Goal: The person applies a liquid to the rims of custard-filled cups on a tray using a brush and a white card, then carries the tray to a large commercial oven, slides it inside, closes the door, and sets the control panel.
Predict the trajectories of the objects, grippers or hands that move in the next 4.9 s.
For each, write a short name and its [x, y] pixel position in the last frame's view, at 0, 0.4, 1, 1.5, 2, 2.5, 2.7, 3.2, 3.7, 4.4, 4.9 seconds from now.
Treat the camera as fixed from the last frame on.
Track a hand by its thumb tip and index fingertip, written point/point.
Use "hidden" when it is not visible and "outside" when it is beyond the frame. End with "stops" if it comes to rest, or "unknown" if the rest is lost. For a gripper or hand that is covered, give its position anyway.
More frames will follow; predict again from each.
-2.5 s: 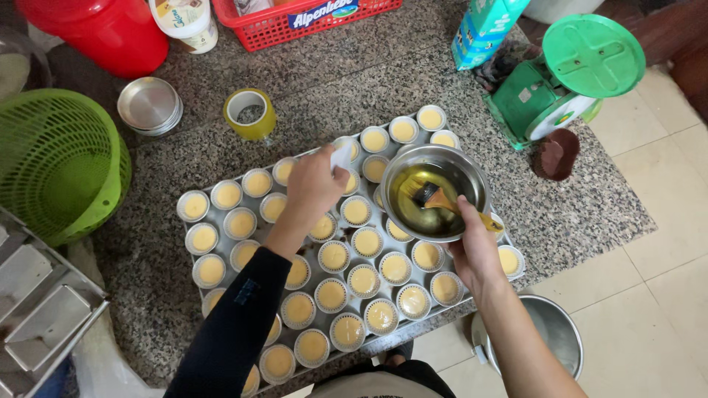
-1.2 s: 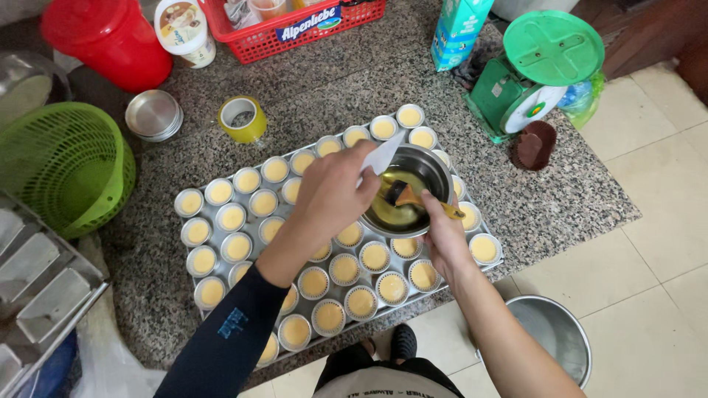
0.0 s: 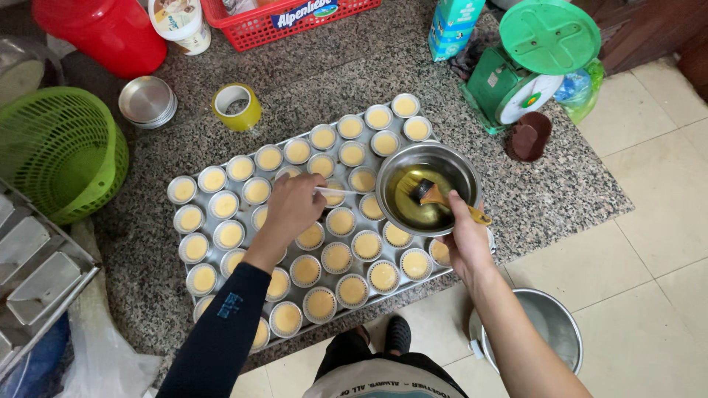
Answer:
small steel bowl of oil: [428, 189] [432, 191] [435, 200] [428, 205] [432, 215] [445, 224] [457, 223] [476, 226] [472, 222] [469, 226] [467, 237]
wooden-handled pastry brush: [437, 198] [442, 201] [446, 208] [439, 213] [443, 223] [456, 232] [467, 232] [486, 236] [481, 232] [480, 235] [476, 244]
white plastic scraper card: [335, 191] [345, 222] [327, 222] [338, 261] [356, 300] [346, 285] [372, 271] [389, 288] [371, 247] [405, 218] [451, 217]
left hand: [319, 192]/[324, 183] [327, 222]/[334, 216] [325, 237]/[320, 225] [328, 270]/[325, 254] [342, 309]/[345, 294] [349, 301]/[341, 275] [369, 291]/[362, 267] [378, 289]/[383, 278] [356, 251]/[360, 240] [394, 232]/[382, 214] [450, 236]/[439, 224]
right hand: [453, 193]/[452, 187] [457, 197]/[457, 189] [460, 204]/[460, 195] [454, 208]/[446, 200] [459, 217]/[454, 207] [475, 231]/[466, 222] [486, 229]/[471, 225] [507, 234]/[491, 226] [503, 230]/[487, 225] [498, 231]/[488, 222] [492, 243]/[493, 231]

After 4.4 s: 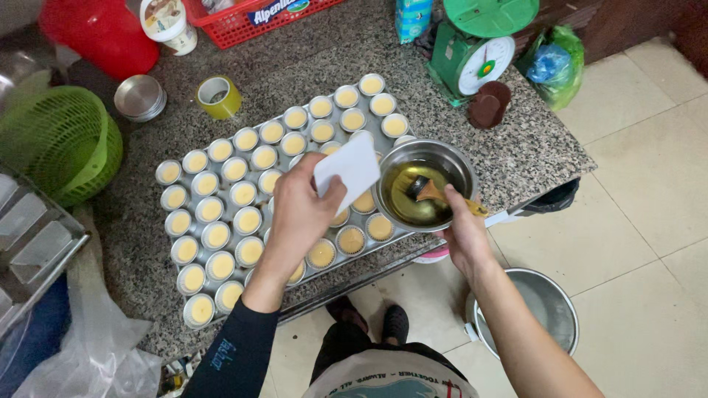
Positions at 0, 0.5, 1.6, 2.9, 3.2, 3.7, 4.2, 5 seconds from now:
small steel bowl of oil: [425, 186] [421, 195] [464, 203] [454, 179] [447, 171] [432, 159] [426, 150] [408, 142]
wooden-handled pastry brush: [435, 193] [430, 201] [474, 213] [463, 189] [455, 180] [441, 168] [434, 157] [416, 150]
white plastic scraper card: [347, 169] [396, 170] [370, 209] [357, 188] [327, 152] [336, 168] [329, 147] [314, 112]
left hand: [336, 181]/[328, 168] [395, 187]/[387, 179] [369, 220]/[364, 211] [355, 197]/[348, 195] [325, 165]/[322, 159] [326, 168]/[330, 162] [315, 147]/[321, 142] [312, 120]/[309, 110]
right hand: [449, 186]/[444, 182] [443, 197]/[447, 189] [489, 209]/[492, 200] [480, 186]/[470, 183] [470, 172]/[455, 175] [456, 165]/[447, 165] [448, 152]/[443, 152] [429, 144]/[433, 142]

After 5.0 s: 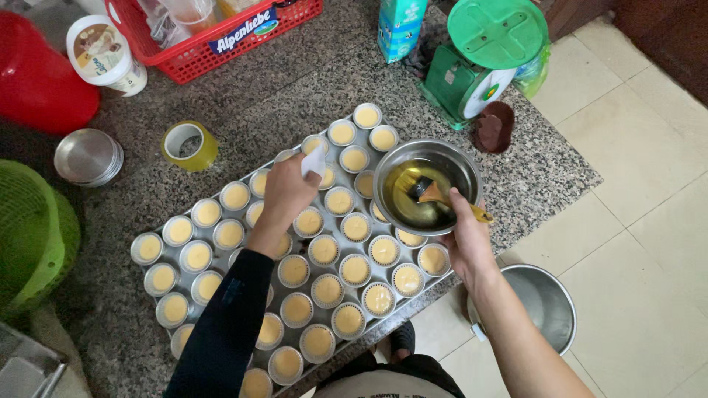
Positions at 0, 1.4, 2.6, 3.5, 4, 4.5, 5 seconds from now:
small steel bowl of oil: [427, 188] [356, 152] [408, 141] [437, 143] [442, 148] [449, 151] [455, 155]
wooden-handled pastry brush: [437, 196] [369, 156] [417, 147] [446, 149] [451, 155] [458, 158] [463, 162]
white plastic scraper card: [314, 161] [334, 141] [286, 154] [316, 114] [344, 125] [356, 155] [349, 149]
left hand: [314, 172]/[307, 158] [332, 160]/[331, 143] [279, 158]/[280, 150] [316, 127]/[307, 124] [333, 129]/[334, 123] [345, 157]/[347, 150] [348, 163]/[341, 150]
right hand: [454, 191]/[452, 184] [377, 146]/[378, 137] [435, 139]/[428, 138] [465, 143]/[458, 138] [471, 149]/[456, 153] [478, 152]/[474, 146] [484, 158]/[468, 158]

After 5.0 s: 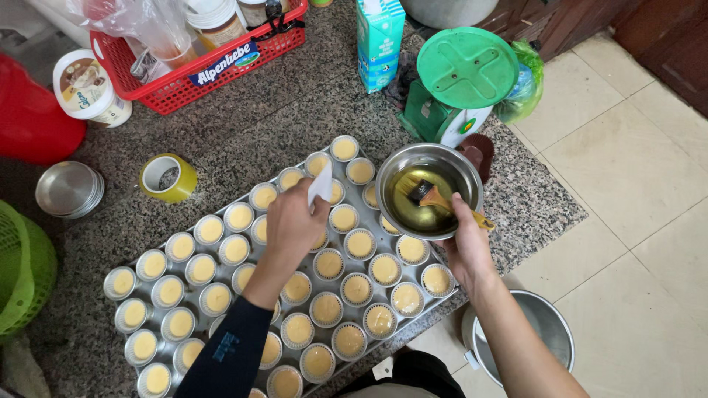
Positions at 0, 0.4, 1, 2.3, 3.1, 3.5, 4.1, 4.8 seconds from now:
small steel bowl of oil: [429, 191] [429, 197] [441, 217] [454, 248] [487, 264] [499, 275] [518, 286] [545, 302]
wooden-handled pastry brush: [437, 199] [438, 205] [450, 226] [463, 258] [496, 274] [507, 286] [525, 298] [552, 314]
white plastic scraper card: [321, 185] [336, 202] [373, 188] [350, 227] [391, 276] [385, 263] [407, 292] [442, 278]
left hand: [319, 199]/[313, 185] [330, 215]/[326, 206] [362, 203]/[364, 185] [346, 238]/[345, 221] [374, 274]/[381, 267] [382, 274]/[376, 265] [397, 304]/[396, 294] [432, 281]/[434, 269]
right hand: [456, 196]/[443, 194] [458, 202]/[443, 198] [470, 225]/[469, 213] [481, 260]/[470, 251] [519, 278]/[504, 269] [532, 291]/[521, 281] [554, 306]/[541, 294] [582, 322]/[563, 305]

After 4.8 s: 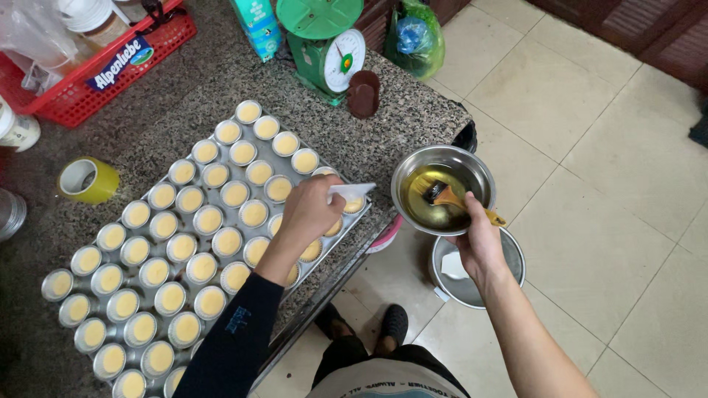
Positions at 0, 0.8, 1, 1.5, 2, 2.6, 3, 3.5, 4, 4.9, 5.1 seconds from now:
small steel bowl of oil: [442, 190] [429, 186] [419, 181] [390, 161] [404, 150] [394, 143] [384, 134] [370, 125] [361, 117] [337, 110] [331, 110]
wooden-handled pastry brush: [450, 198] [435, 192] [425, 186] [398, 167] [412, 157] [404, 150] [395, 142] [381, 132] [372, 125] [349, 118] [344, 116]
white plastic scraper card: [350, 191] [414, 161] [405, 151] [350, 151] [319, 158] [298, 137] [289, 130] [269, 113] [256, 102] [220, 74] [222, 76]
left hand: [340, 195]/[342, 187] [401, 171]/[398, 156] [390, 165]/[388, 151] [344, 162]/[340, 145] [316, 175]/[313, 164] [290, 151]/[293, 144] [295, 149]/[290, 142] [276, 132]/[270, 125] [254, 122]/[256, 116] [231, 96]/[225, 94] [236, 95]/[228, 85]
right hand: [470, 193]/[460, 189] [449, 184]/[447, 175] [437, 180]/[434, 169] [410, 161]/[410, 153] [428, 151]/[425, 147] [421, 146]/[418, 144] [411, 137]/[410, 138] [399, 129]/[395, 130] [392, 121]/[386, 126] [367, 113]/[365, 118] [362, 113]/[356, 120]

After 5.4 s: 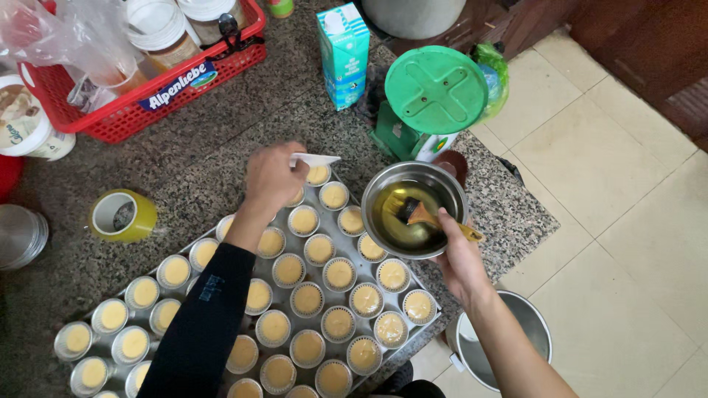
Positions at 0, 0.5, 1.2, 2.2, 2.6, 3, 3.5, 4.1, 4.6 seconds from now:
small steel bowl of oil: [414, 210] [374, 188] [226, 129] [203, 116] [203, 116] hidden hidden hidden hidden
wooden-handled pastry brush: [425, 216] [388, 193] [249, 123] [229, 104] [229, 104] hidden hidden hidden hidden
white plastic scraper card: [314, 160] [266, 149] [198, 149] [179, 122] [232, 190] hidden hidden hidden hidden
left hand: [303, 164]/[303, 156] [259, 151]/[255, 137] [190, 153]/[196, 147] [202, 134]/[172, 119] [551, 193]/[540, 164] outside outside unknown
right hand: [442, 212]/[434, 207] [406, 187]/[407, 178] [249, 101]/[255, 116] [307, 113]/[300, 116] [694, 262]/[682, 256] outside unknown

